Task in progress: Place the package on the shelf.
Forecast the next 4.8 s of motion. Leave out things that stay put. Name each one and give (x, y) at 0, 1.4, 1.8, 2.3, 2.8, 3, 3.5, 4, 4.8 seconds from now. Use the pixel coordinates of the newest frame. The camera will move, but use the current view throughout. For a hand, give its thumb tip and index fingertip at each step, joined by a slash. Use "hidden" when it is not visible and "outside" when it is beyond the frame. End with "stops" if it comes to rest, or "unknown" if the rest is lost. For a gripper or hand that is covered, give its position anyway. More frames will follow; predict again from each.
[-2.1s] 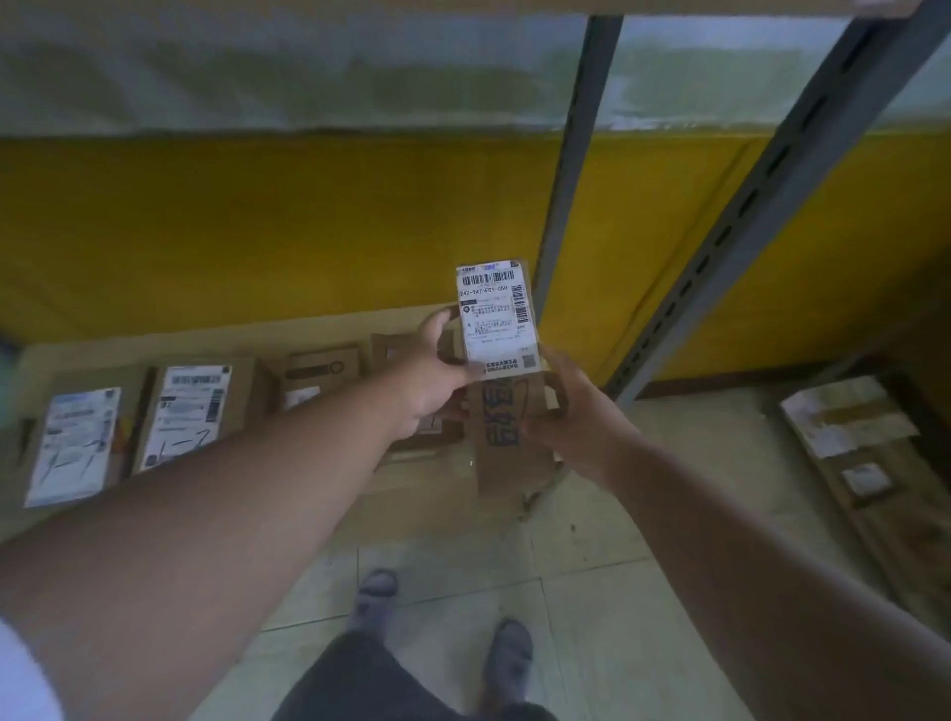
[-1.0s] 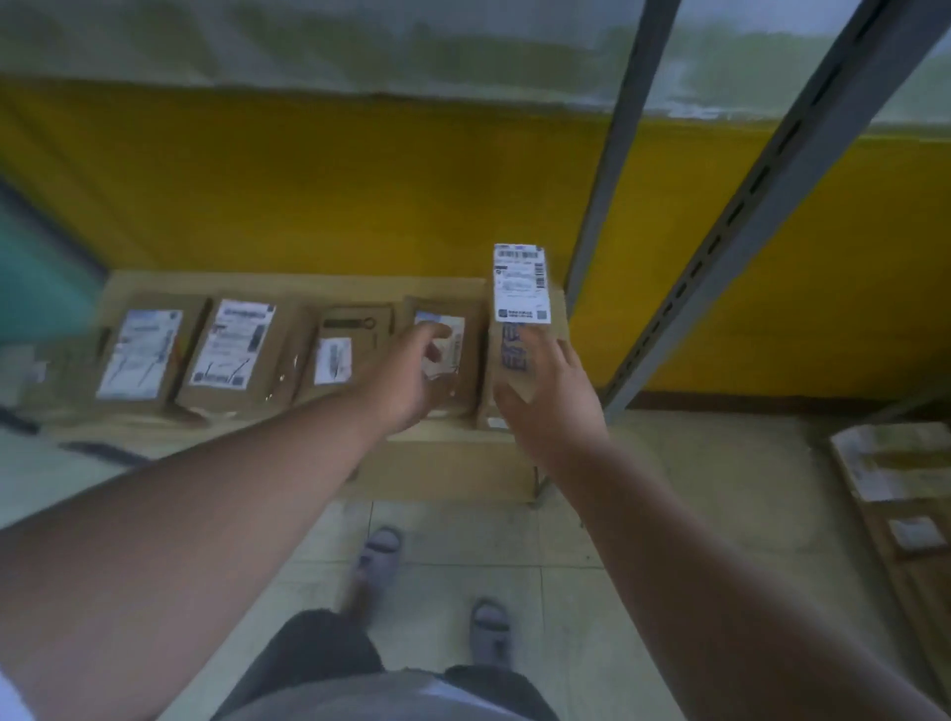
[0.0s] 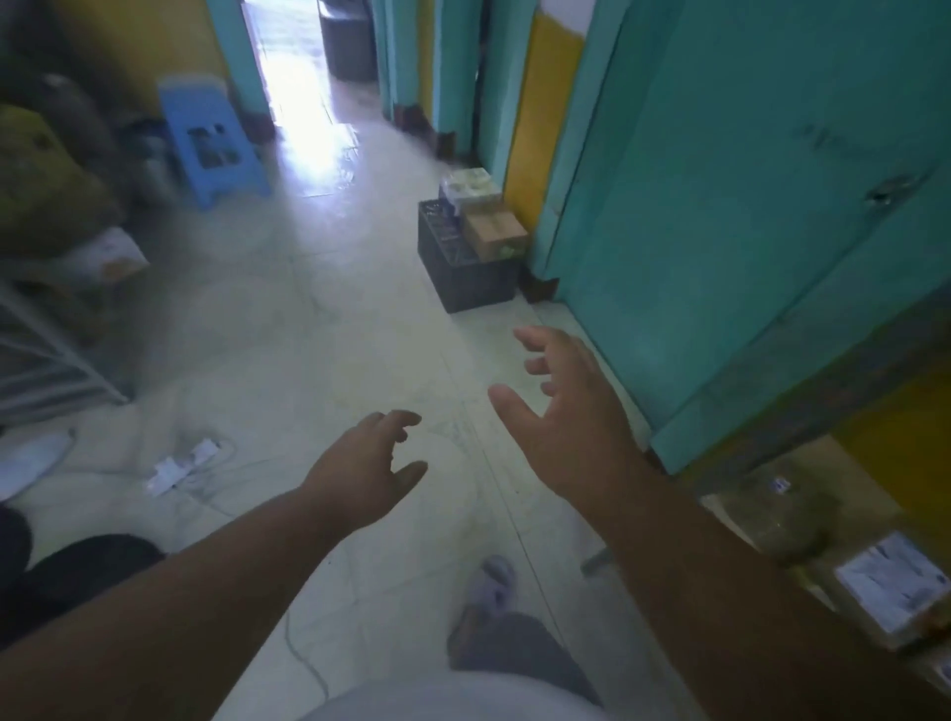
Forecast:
brown cardboard box with yellow tape: (493, 230) (493, 230) (493, 230) (487, 228) (485, 145) (475, 72) outside outside outside
left hand: (424, 464)/(419, 418) (459, 154)/(459, 149) (469, 214)/(467, 212) (476, 232)/(475, 228) (461, 146)/(460, 142) (457, 81)/(449, 77) (447, 12)/(437, 7) outside (478, 6)/outside
right hand: (492, 384)/(513, 328) (493, 110)/(502, 102) (500, 188)/(511, 185) (503, 224)/(513, 217) (505, 135)/(514, 135) (498, 53)/(503, 53) outside outside outside

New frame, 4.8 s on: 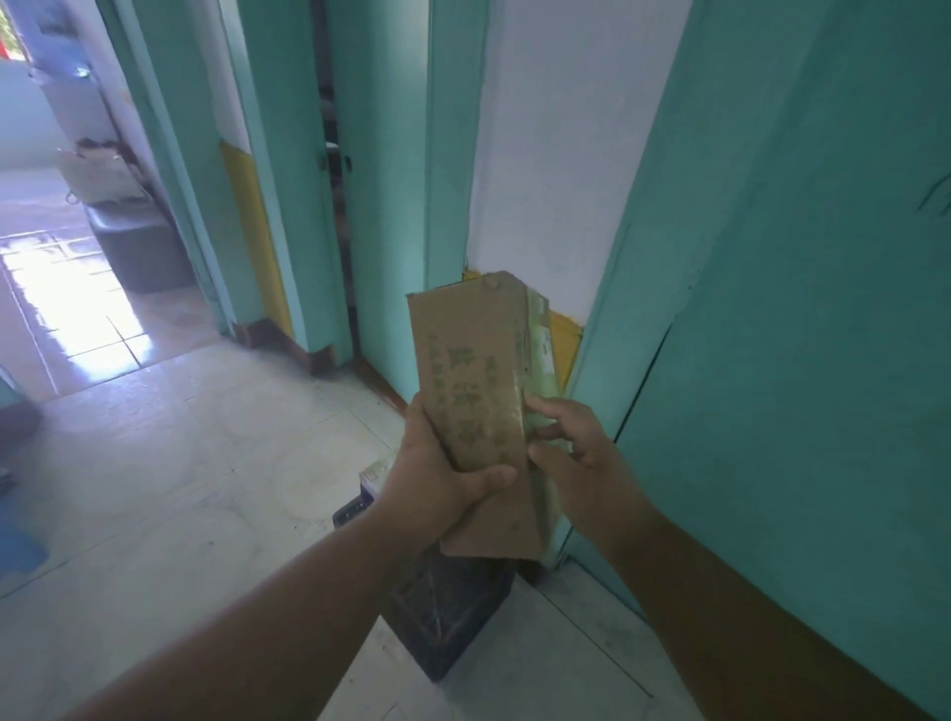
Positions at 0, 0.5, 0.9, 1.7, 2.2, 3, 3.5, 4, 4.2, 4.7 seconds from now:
brown cardboard box with yellow tape: (487, 413) (401, 384) (375, 410) (431, 400) outside hidden hidden hidden hidden hidden
left hand: (516, 476)/(449, 389) (424, 444)/(361, 332) (350, 446)/(334, 366) (369, 457)/(378, 385) outside/(635, 651) unknown
right hand: (528, 444)/(522, 394) (438, 401)/(431, 353) (387, 420)/(408, 377) (451, 435)/(528, 357) outside unknown

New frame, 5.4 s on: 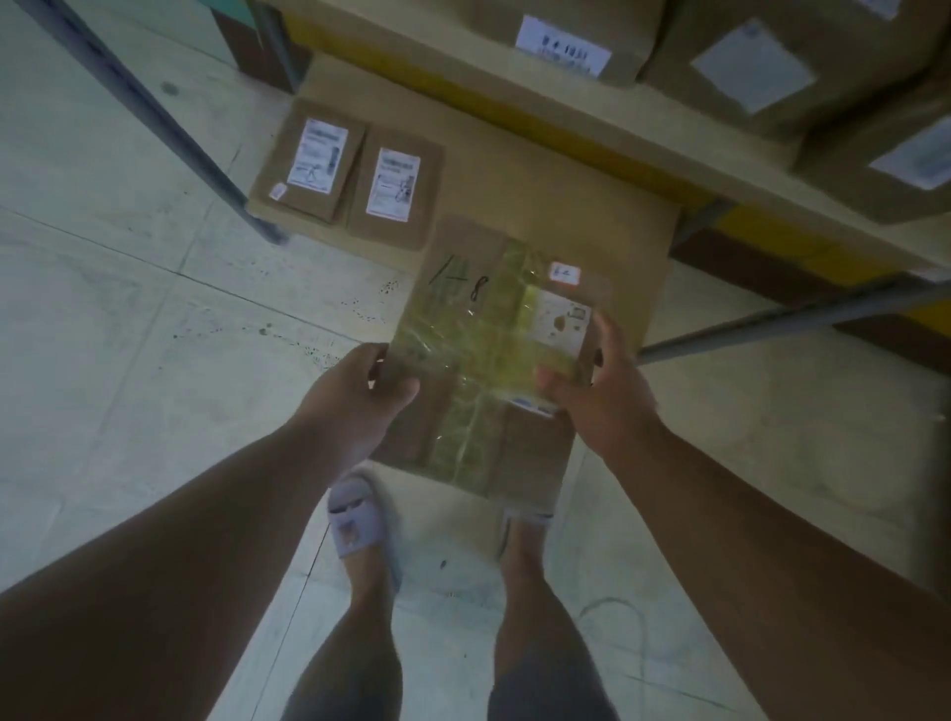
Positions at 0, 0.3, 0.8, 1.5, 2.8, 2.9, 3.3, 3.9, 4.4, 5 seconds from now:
brown cardboard box with yellow tape: (487, 364) (500, 293) (496, 231) (479, 198) hidden hidden hidden hidden hidden hidden
left hand: (415, 382)/(407, 352) (451, 330)/(453, 282) (454, 269)/(428, 226) (442, 270)/(436, 238) unknown
right hand: (534, 368)/(594, 308) (532, 306)/(569, 262) (522, 240)/(549, 211) (482, 246)/(495, 215) unknown

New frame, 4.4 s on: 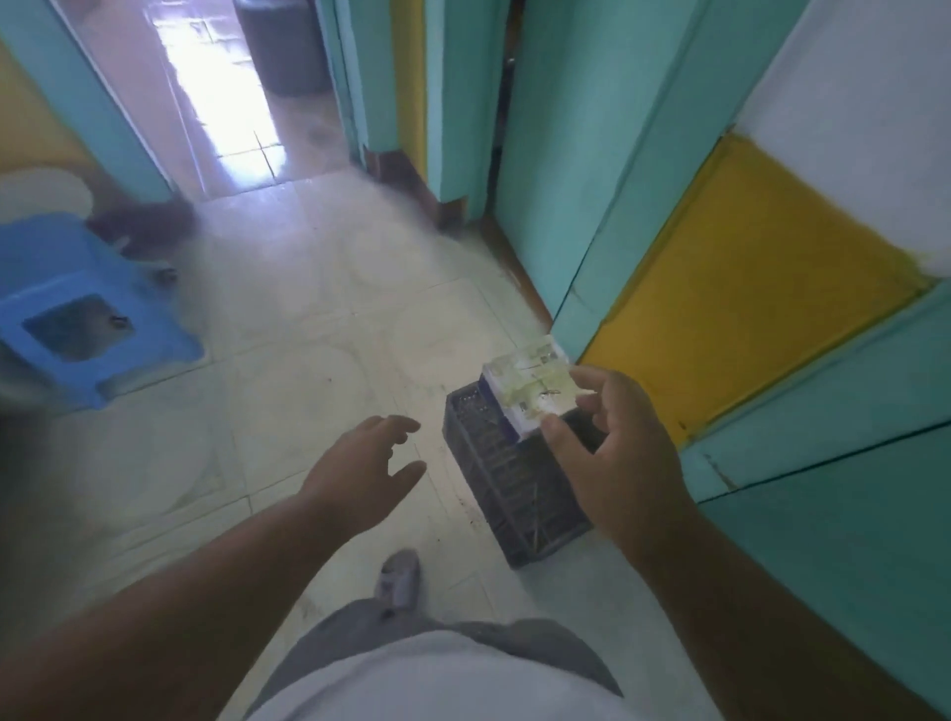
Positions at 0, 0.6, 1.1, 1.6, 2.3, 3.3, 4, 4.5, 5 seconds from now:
white and yellow printed box marked 1-8: (532, 385) (532, 385) (535, 382) (524, 367) (596, 522) hidden hidden hidden hidden
left hand: (421, 462)/(417, 423) (493, 382)/(493, 374) (495, 379)/(488, 374) (482, 372)/(474, 368) (534, 490)/(539, 473) unknown
right hand: (547, 416)/(568, 374) (550, 368)/(567, 360) (557, 392)/(588, 378) (555, 374)/(597, 353) (641, 578)/(757, 591) unknown

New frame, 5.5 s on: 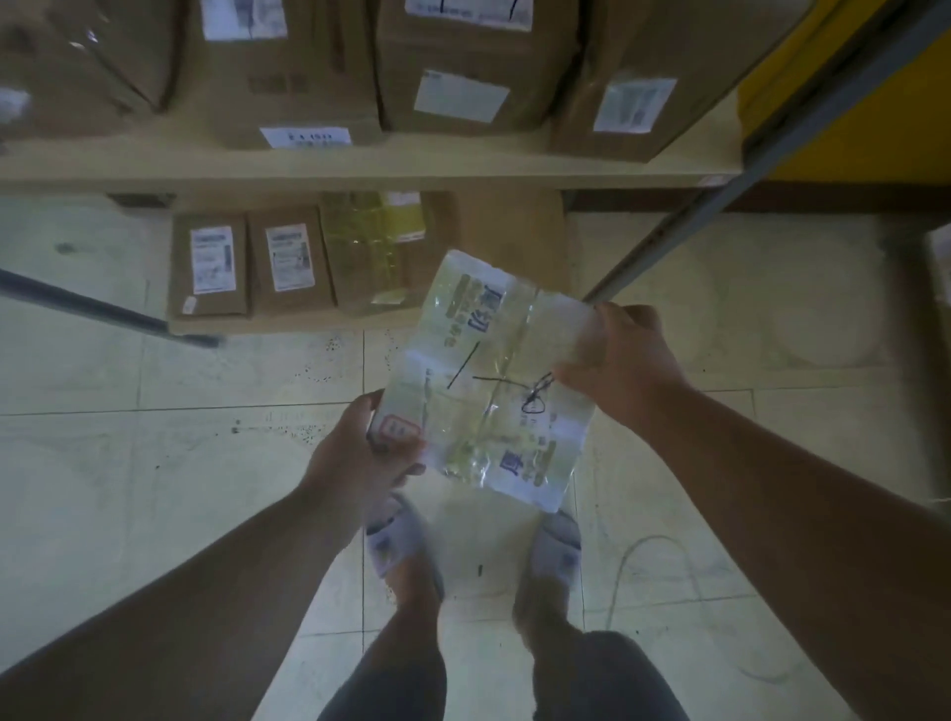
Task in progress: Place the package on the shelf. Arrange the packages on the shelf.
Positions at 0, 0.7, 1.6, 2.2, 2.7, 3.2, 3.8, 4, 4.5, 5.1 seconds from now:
white and yellow printed box marked 1-8: (490, 381) (526, 324) (518, 250) (508, 246) (561, 257) (561, 257) hidden hidden hidden hidden
left hand: (423, 445)/(401, 402) (474, 369)/(453, 345) (485, 299)/(480, 288) (471, 330)/(452, 301) (283, 553)/(220, 485) unknown
right hand: (555, 370)/(596, 312) (552, 320)/(572, 285) (512, 286)/(544, 238) (493, 302)/(514, 259) (302, 468)/(339, 296) unknown

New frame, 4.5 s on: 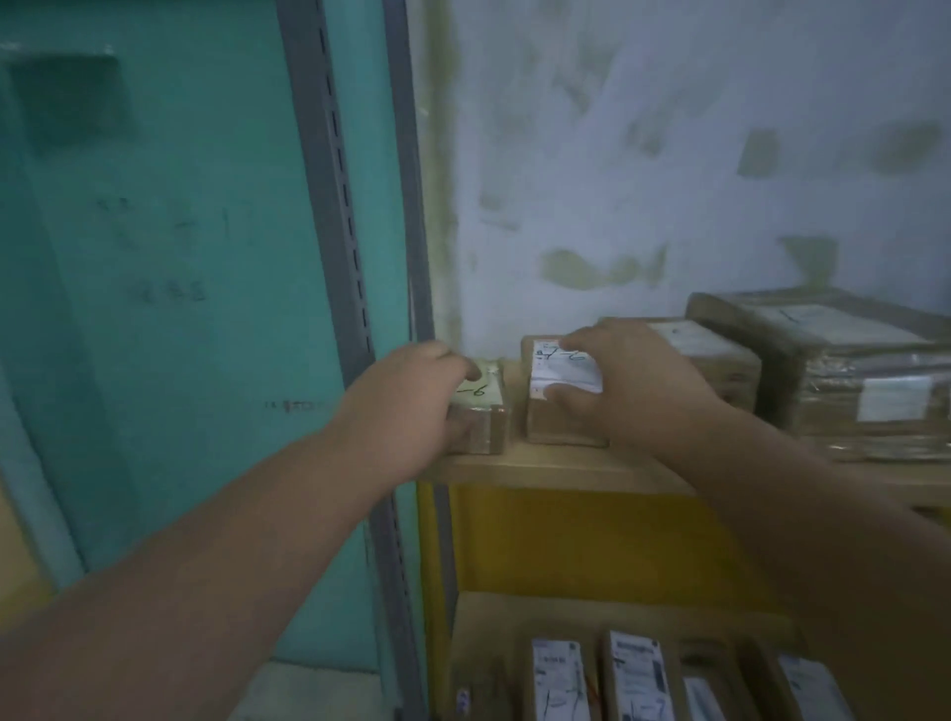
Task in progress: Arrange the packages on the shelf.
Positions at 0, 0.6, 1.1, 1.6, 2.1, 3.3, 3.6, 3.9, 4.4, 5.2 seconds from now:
small tape-wrapped box with yellowish top: (475, 406) (459, 408) (453, 413) (453, 413) (453, 413) (453, 413) (453, 413) (453, 413) (453, 413) hidden
small cardboard box with white label over its top: (562, 388) (547, 388) (565, 389) (566, 390) (538, 402) stops
medium cardboard box marked 1-6: (710, 361) (710, 361) (710, 361) (710, 361) (710, 361) (666, 382) (657, 391) stops
large cardboard box wrapped in clear tape: (840, 372) (840, 372) (840, 372) (840, 372) (840, 372) (840, 372) (840, 372) (840, 372) (840, 372) (811, 381)
left hand: (467, 406)/(478, 366) (399, 404)/(442, 399) (525, 353)/(538, 335) (549, 356)/(557, 344) (524, 366)/(535, 354) (630, 346)/(622, 338) (618, 348)/(608, 341) (620, 346)/(608, 340) (664, 331)/(657, 315) (769, 319)/(757, 309)
right hand: (546, 387)/(556, 340) (536, 387)/(531, 368) (587, 384)/(591, 355) (594, 396)/(604, 368) (566, 406)/(575, 372) (687, 386)/(713, 364) (676, 391)/(705, 369) (673, 388)/(702, 364) (772, 362)/(808, 316) (884, 371)/(900, 316)

